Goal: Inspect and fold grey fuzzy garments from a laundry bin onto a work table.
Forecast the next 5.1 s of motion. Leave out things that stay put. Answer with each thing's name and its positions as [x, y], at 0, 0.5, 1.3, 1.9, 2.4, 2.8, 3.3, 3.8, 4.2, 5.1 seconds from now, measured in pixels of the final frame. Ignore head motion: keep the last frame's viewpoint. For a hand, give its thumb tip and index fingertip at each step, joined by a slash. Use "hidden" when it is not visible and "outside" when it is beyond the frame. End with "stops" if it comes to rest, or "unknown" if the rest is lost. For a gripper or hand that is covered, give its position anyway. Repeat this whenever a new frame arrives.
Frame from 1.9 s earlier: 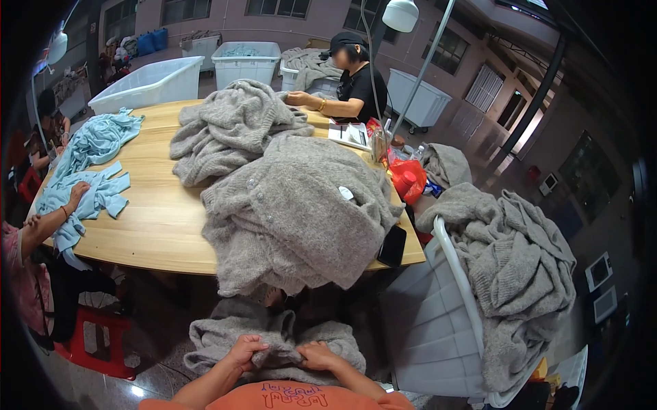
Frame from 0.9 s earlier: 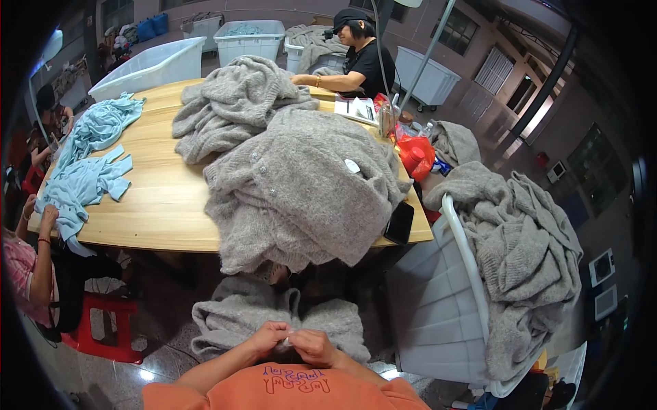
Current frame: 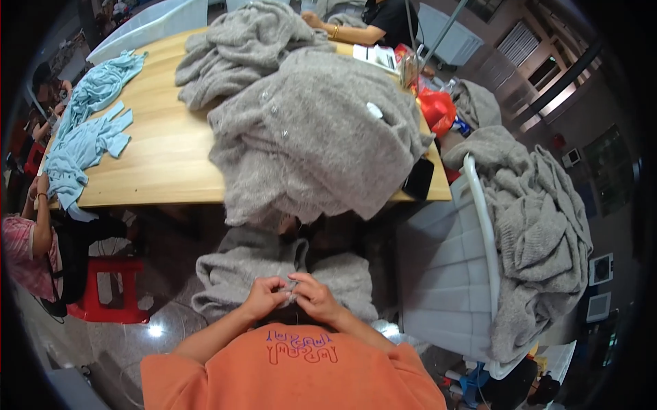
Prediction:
left hand: [290, 294]/[291, 290] [289, 291]/[288, 290] [291, 279]/[286, 280] [290, 281]/[287, 281] [285, 286]/[282, 284] [282, 288]/[279, 286] [284, 288]/[279, 286] [277, 296]/[275, 296] [282, 298]/[279, 293] [286, 293]/[283, 292]
right hand: [298, 295]/[294, 291] [300, 297]/[298, 294] [295, 285]/[297, 286] [294, 282]/[297, 284] [302, 287]/[300, 283] [294, 293]/[292, 275] [282, 292]/[281, 295] [281, 297]/[279, 299] [284, 294]/[282, 295] [287, 296]/[290, 299]

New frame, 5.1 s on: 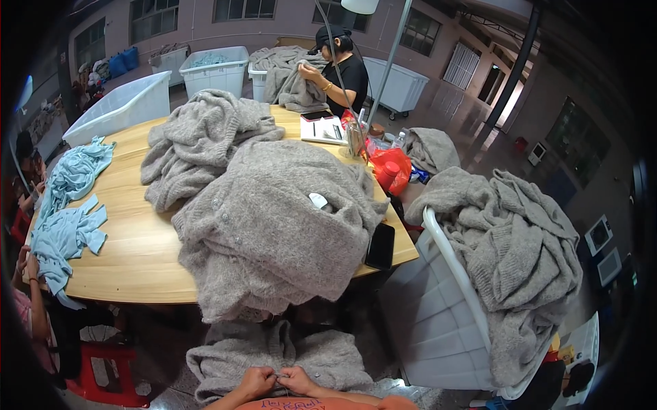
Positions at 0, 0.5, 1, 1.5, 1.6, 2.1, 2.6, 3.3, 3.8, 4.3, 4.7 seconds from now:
left hand: [275, 376]/[272, 376] [276, 376]/[275, 377] [274, 371]/[274, 373] [267, 368]/[268, 371] [267, 368]/[267, 371] [269, 370]/[267, 374] [270, 371]/[267, 375] [281, 369]/[280, 372] [256, 357]/[257, 358] [286, 375]/[287, 376] [280, 370]/[280, 370]
right hand: [277, 379]/[281, 381] [276, 377]/[277, 380] [278, 378]/[277, 374] [309, 380]/[313, 373] [312, 377]/[315, 373] [303, 379]/[306, 374] [307, 390]/[306, 384] [286, 385]/[280, 377] [328, 364]/[322, 355] [294, 382]/[287, 378] [290, 381]/[282, 377]

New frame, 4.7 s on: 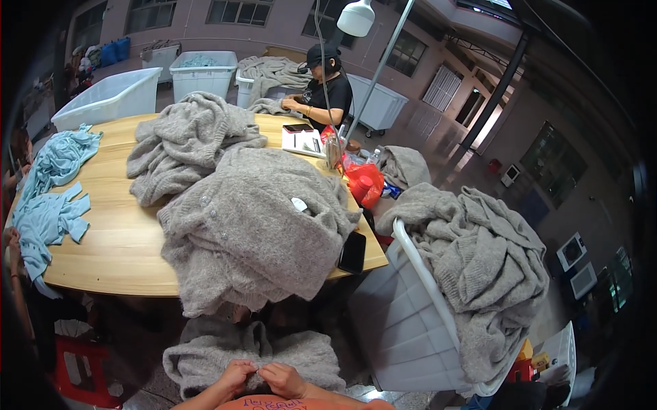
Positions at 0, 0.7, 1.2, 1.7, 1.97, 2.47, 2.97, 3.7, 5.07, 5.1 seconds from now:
grey fuzzy cardigan: [254, 356] [251, 356] [248, 357] [244, 354] [243, 357] [241, 362] [247, 363] [250, 363] [243, 363] [243, 363]
left hand: [257, 368]/[257, 369] [258, 377]/[257, 374] [253, 374]/[253, 372] [252, 370]/[255, 368] [246, 366]/[246, 364] [244, 377]/[243, 376] [236, 368]/[237, 367] [240, 380]/[240, 379] [251, 384]/[251, 379] [251, 384]/[251, 379]
right hand: [267, 378]/[260, 373] [270, 378]/[259, 374] [265, 377]/[263, 374] [263, 368]/[266, 366] [275, 360]/[273, 355] [251, 374]/[251, 372] [284, 370]/[279, 362] [313, 359]/[306, 353] [266, 382]/[256, 380] [267, 382]/[257, 380]

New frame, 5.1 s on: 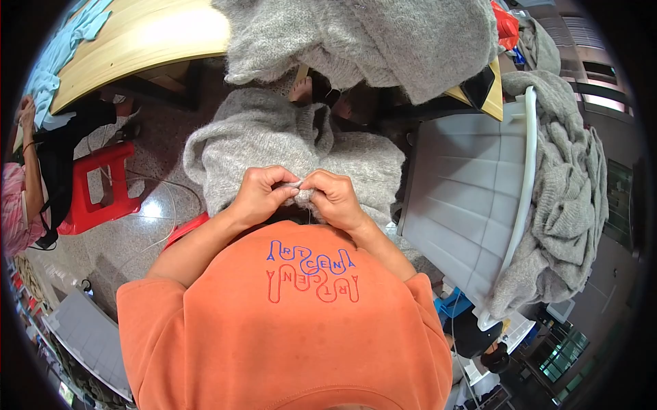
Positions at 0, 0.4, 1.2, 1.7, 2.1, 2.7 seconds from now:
grey fuzzy cardigan: [294, 160] [294, 160] [297, 159] [297, 165] [333, 169] hidden
left hand: [294, 192]/[297, 185] [288, 189]/[291, 185] [281, 193]/[290, 184] [259, 191]/[252, 154] [287, 166]/[286, 158] unknown
right hand: [316, 194]/[305, 188] [310, 195]/[301, 185] [320, 188]/[319, 181] [356, 183]/[355, 176] [325, 182]/[328, 177] [349, 217]/[345, 214]

